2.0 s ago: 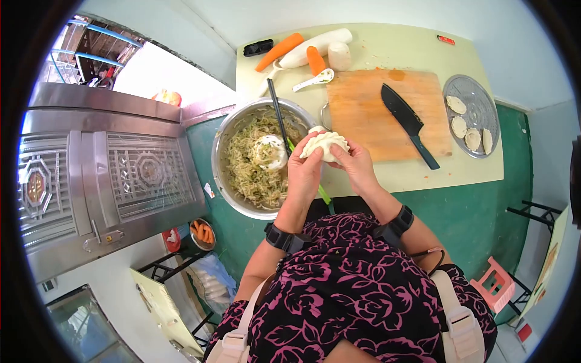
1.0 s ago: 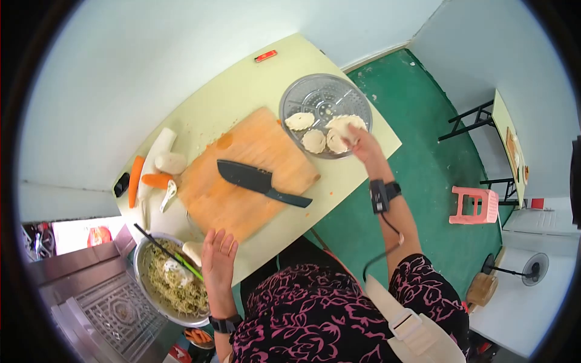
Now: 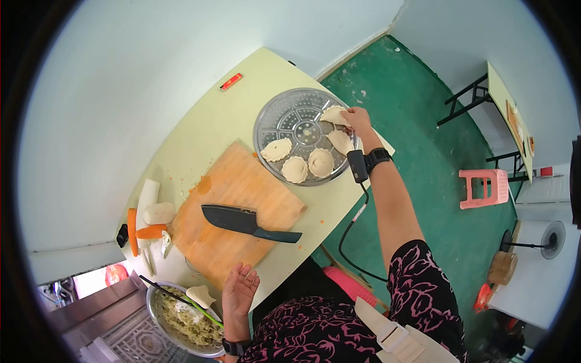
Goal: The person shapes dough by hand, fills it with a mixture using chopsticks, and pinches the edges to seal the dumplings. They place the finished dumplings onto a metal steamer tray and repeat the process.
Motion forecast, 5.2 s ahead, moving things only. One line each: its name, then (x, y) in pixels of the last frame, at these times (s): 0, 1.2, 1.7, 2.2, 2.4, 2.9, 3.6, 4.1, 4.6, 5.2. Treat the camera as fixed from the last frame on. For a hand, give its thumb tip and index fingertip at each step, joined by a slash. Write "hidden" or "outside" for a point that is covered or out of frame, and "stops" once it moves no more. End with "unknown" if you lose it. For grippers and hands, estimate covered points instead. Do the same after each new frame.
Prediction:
flat dough wrapper: (201, 296) (201, 296) (201, 296) (201, 296) (201, 296) (199, 295) (183, 353) (184, 355) (183, 354) outside
left hand: (233, 271)/(240, 265) (230, 273)/(237, 266) (229, 274)/(235, 265) (189, 325)/(200, 331) (198, 345)/(198, 339) (197, 357)/(198, 352) (178, 357)/(172, 347) (175, 358)/(170, 348) (178, 355)/(170, 348) outside/(172, 360)
right hand: (342, 114)/(345, 114) (321, 127)/(332, 108) (338, 116)/(348, 100) (201, 235)/(201, 229) (200, 294)/(191, 280) (195, 297)/(202, 289) (179, 351)/(183, 344) (174, 350)/(179, 347) (173, 351)/(177, 348) outside/(163, 361)

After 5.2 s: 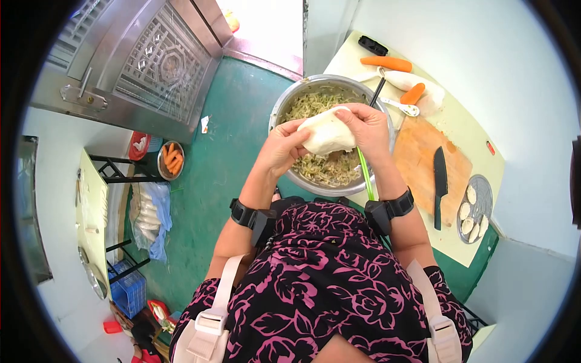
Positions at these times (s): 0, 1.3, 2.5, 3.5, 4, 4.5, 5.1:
flat dough wrapper: (328, 132) (318, 133) (299, 142) (275, 146) (266, 148) (270, 148) (264, 151)
green chopsticks: (365, 170) (365, 170) (365, 170) (375, 164) (339, 137) (348, 138) (354, 133)
left hand: (307, 128)/(314, 119) (286, 123)/(308, 122) (274, 133)/(297, 120) unknown
right hand: (339, 111)/(335, 109) (335, 117)/(326, 118) (364, 112)/(365, 105) (383, 181)/(378, 173) (335, 137)/(334, 132) (348, 135)/(344, 128) (356, 127)/(353, 126)

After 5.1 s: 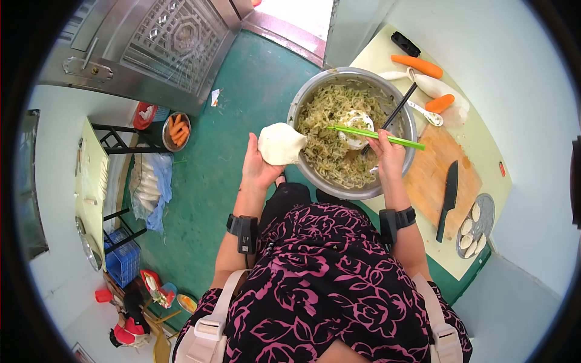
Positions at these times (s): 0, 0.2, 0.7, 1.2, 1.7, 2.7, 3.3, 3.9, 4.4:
flat dough wrapper: (281, 144) (282, 141) (324, 129) (325, 134) (322, 136) (290, 134) (282, 140) stops
green chopsticks: (377, 136) (380, 139) (395, 140) (406, 154) (405, 153) (390, 141) (363, 166) (362, 158) (373, 149)
left hand: (251, 135)/(279, 126) (251, 131)/(281, 123) (297, 107)/(327, 107) (321, 122)/(327, 120) (319, 124)/(325, 121) (275, 119)/(291, 117) (265, 127)/(281, 124) unknown
right hand: (382, 132)/(379, 130) (391, 137)/(387, 136) (413, 142)/(406, 139) (405, 153)/(404, 145) (410, 153)/(409, 146) (401, 143)/(399, 139) (361, 165)/(358, 160) (362, 159)/(360, 154) (384, 151)/(382, 147)

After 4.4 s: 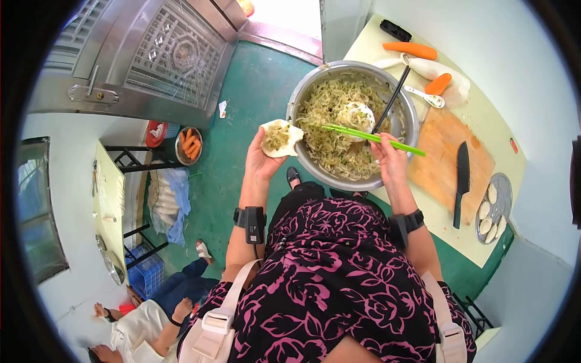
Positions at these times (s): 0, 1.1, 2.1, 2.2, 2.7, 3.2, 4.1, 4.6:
flat dough wrapper: (281, 138) (313, 132) (317, 134) (315, 135) (312, 135) (327, 138) (338, 140) (316, 144)
green chopsticks: (374, 138) (389, 153) (397, 145) (404, 142) (404, 161) (420, 153) stops
left hand: (261, 127)/(278, 123) (311, 125)/(315, 118) (312, 128)/(319, 121) (310, 128)/(318, 121) (308, 127)/(315, 121) (324, 129)/(329, 124) (338, 133)/(346, 124) (317, 136)/(325, 126)
right hand: (384, 137)/(382, 134) (391, 151)/(390, 144) (402, 146)/(400, 141) (410, 141)/(408, 138) (404, 159)/(403, 156) (409, 149)/(416, 142) (360, 144)/(356, 135) (333, 143)/(326, 136)

